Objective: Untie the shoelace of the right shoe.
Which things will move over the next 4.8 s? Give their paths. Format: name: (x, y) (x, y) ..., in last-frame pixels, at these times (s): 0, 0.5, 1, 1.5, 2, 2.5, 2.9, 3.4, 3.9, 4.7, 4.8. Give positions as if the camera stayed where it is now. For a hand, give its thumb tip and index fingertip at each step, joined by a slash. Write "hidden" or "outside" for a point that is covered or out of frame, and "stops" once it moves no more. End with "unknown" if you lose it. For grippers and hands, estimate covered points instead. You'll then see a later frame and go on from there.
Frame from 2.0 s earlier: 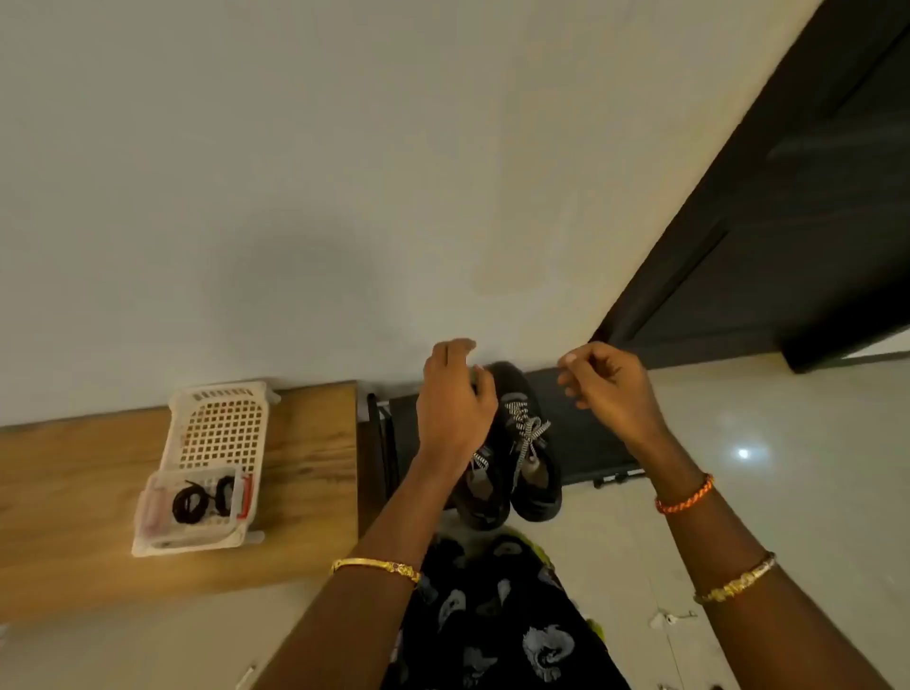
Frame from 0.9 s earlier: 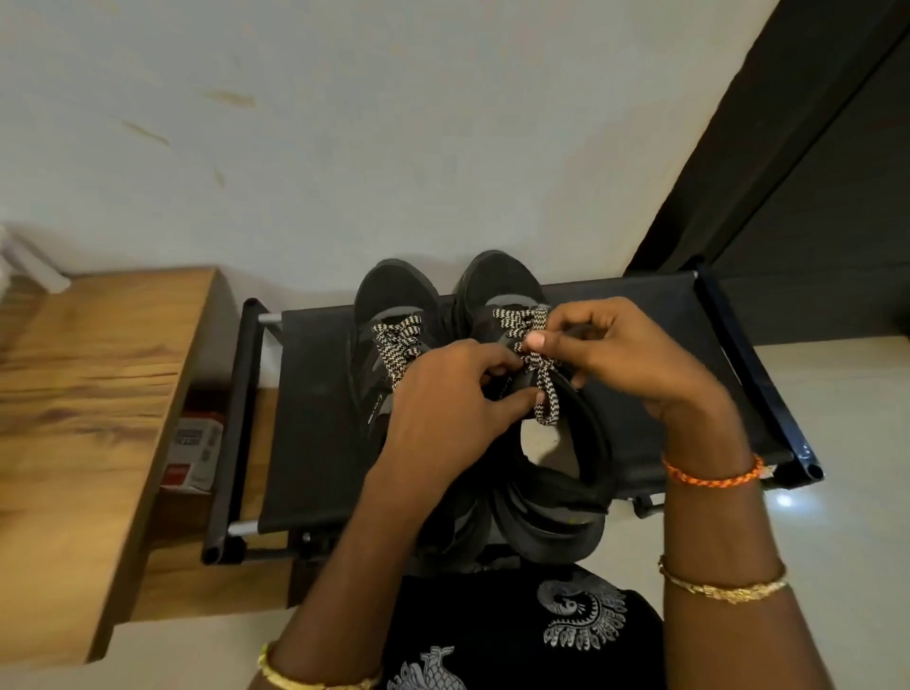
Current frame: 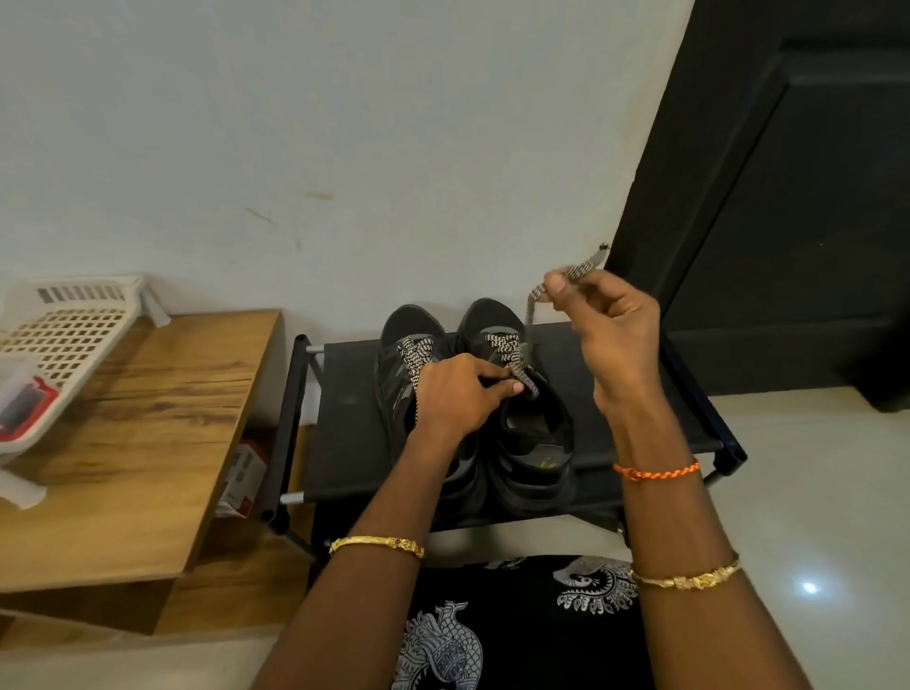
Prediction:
black-and-white patterned shoelace: (518, 356) (506, 355) (514, 355) (520, 355) (499, 359) (497, 357) (485, 356) (487, 340) stops
left hand: (524, 376)/(509, 364) (515, 378)/(506, 378) (523, 372)/(512, 364) (510, 379)/(504, 377) (386, 310)/(365, 332) (422, 406)/(369, 331) (393, 380)/(354, 328) (508, 361)/(506, 350) (492, 357)/(489, 361) (502, 367)/(500, 363) (496, 360)/(494, 363)
right hand: (548, 282)/(551, 278) (535, 357)/(529, 336) (534, 363)/(533, 360) (600, 297)/(602, 295) (557, 347)/(550, 339) (530, 380)/(542, 366) (510, 385)/(520, 377) (520, 381)/(520, 374) stops

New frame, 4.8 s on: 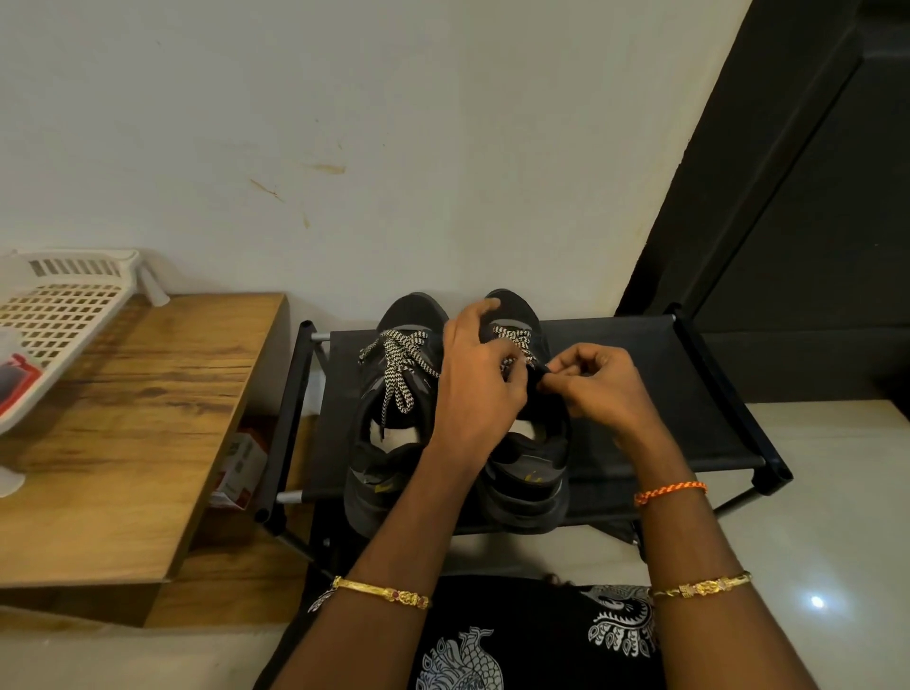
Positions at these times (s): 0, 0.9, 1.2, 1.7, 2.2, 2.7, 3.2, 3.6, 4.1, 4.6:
left hand: (519, 358)/(516, 361) (517, 370)/(521, 364) (442, 346)/(447, 324) (511, 364)/(486, 352) (506, 370)/(494, 379) (503, 372)/(494, 366) (500, 375)/(493, 362) (499, 376)/(492, 362) (499, 376)/(493, 361) (499, 376)/(490, 370)
right hand: (542, 382)/(545, 375) (539, 384)/(545, 375) (542, 384)/(550, 377) (536, 383)/(533, 359) (517, 363)/(516, 360) (556, 351)/(555, 327) (528, 369)/(526, 365) (583, 339)/(577, 335) (533, 363)/(528, 362) (544, 345)/(536, 349)

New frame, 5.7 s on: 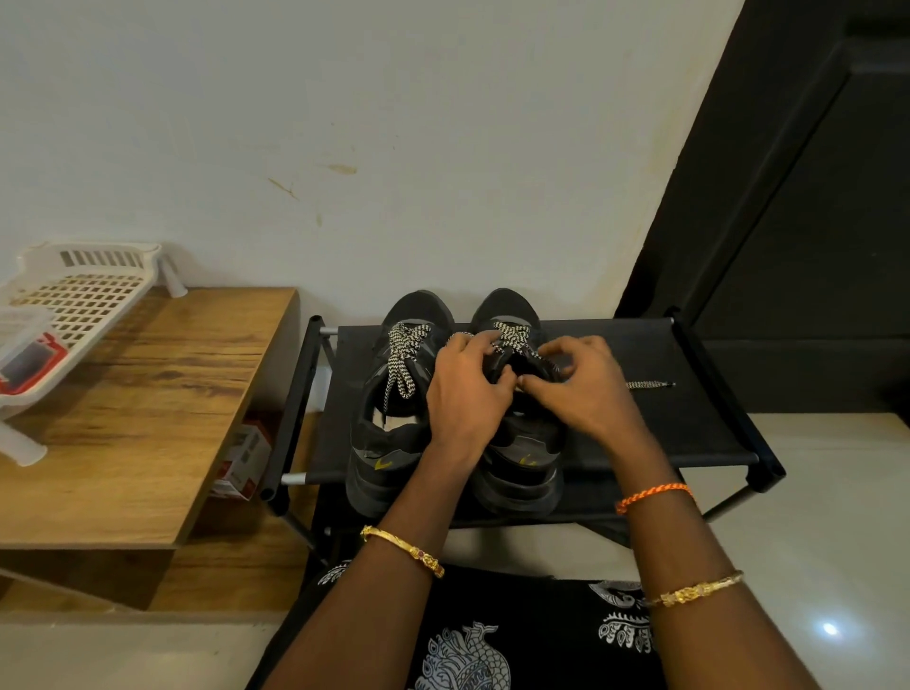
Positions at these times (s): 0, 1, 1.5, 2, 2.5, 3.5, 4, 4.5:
left hand: (510, 364)/(502, 330) (492, 331)/(492, 336) (526, 349)/(524, 344) (524, 355)/(524, 356) (496, 323)/(502, 322) (477, 312)/(481, 315) (524, 352)/(522, 351) (418, 311)/(426, 315)
right hand: (525, 375)/(541, 350) (535, 357)/(544, 359) stops

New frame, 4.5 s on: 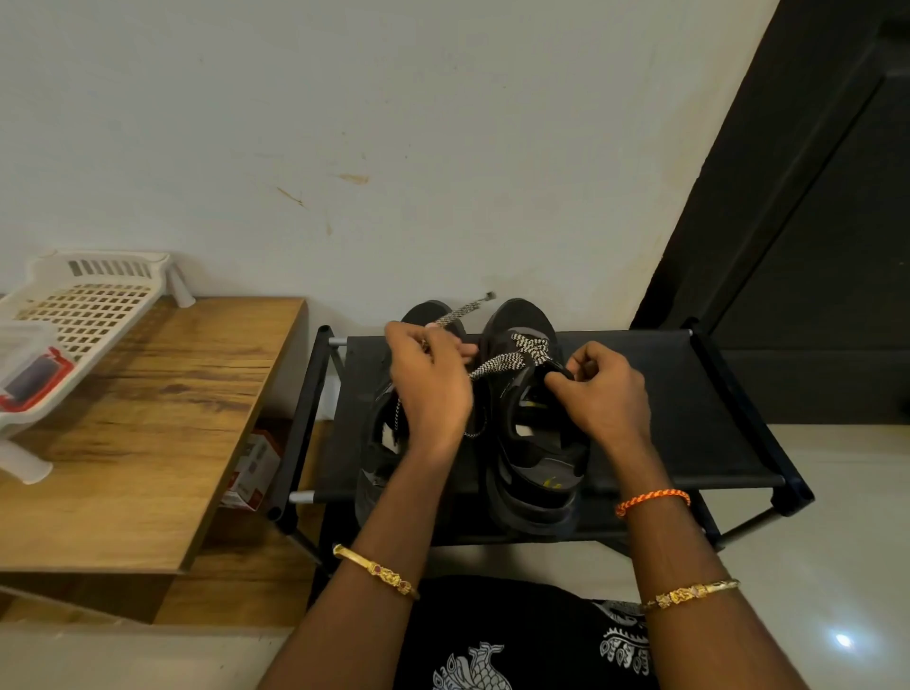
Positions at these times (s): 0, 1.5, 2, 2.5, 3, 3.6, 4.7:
black-and-white patterned shoelace: (516, 354) (522, 350) (525, 351) (518, 350) (529, 351) (527, 350) (535, 348)
left hand: (432, 327)/(440, 331) (513, 374)/(509, 363) (513, 375)/(506, 356) (511, 373)/(507, 362) (510, 374)/(504, 361) (516, 377)/(505, 360) (524, 342)/(522, 345)
right hand: (550, 372)/(567, 377) (544, 357)/(533, 346) (539, 344)/(543, 346) (532, 354)/(530, 352) (586, 328)/(572, 329) (569, 352)/(576, 342) (554, 359)/(558, 360)

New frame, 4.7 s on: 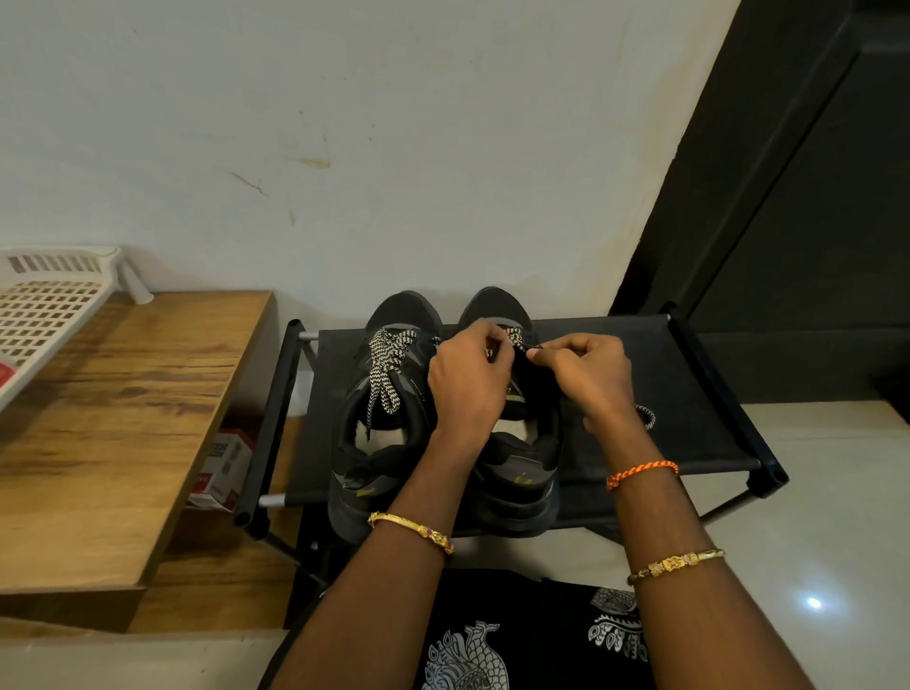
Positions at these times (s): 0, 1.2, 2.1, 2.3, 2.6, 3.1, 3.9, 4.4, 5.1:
black-and-white patterned shoelace: (510, 339) (491, 333) (503, 336) (487, 338) (497, 334) (497, 336) (490, 340) (481, 340) (495, 338)
left hand: (499, 333)/(497, 336) (464, 298)/(468, 292) (489, 322)/(494, 324) (447, 310)/(450, 305) (511, 348)/(509, 340) (501, 368)/(510, 367) (491, 376)/(473, 352) (498, 382)/(492, 385) (508, 387)/(491, 370)
right hand: (530, 349)/(534, 350) (528, 353)/(535, 356) (525, 372)/(542, 374) (524, 373)/(540, 374) (526, 372)/(539, 373) (530, 370)/(545, 372) (512, 354)/(509, 326) (505, 345)/(501, 337) (556, 327)/(532, 310)

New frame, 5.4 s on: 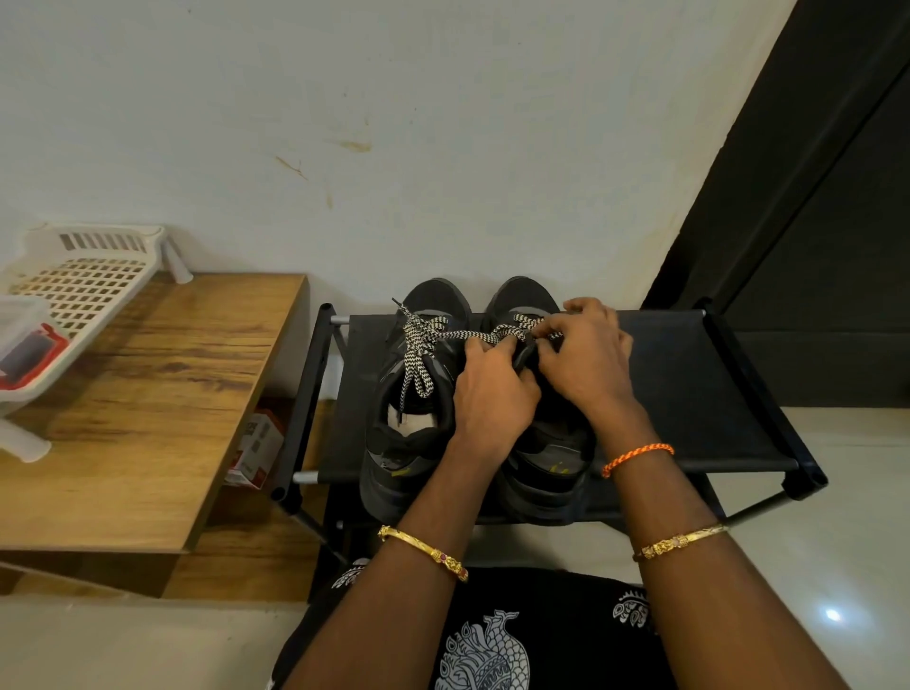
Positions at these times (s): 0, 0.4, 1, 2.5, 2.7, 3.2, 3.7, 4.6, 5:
black-and-white patterned shoelace: (519, 327) (531, 327) (518, 327) (535, 330) (538, 330) (540, 326) (545, 322) (528, 325) (539, 320)
left hand: (523, 366)/(522, 342) (516, 363)/(518, 333) (518, 365)/(519, 340) (515, 364)/(519, 336) (517, 366)/(520, 348) (535, 347)/(529, 320) (543, 336)/(544, 314) (496, 320)/(495, 322) (545, 338)/(540, 328)
right hand: (540, 340)/(532, 328) (575, 295)/(581, 292) (540, 333)/(529, 328) (601, 294)/(603, 296) (648, 291)/(648, 289) (550, 358)/(560, 335) (564, 352)/(568, 349) stops

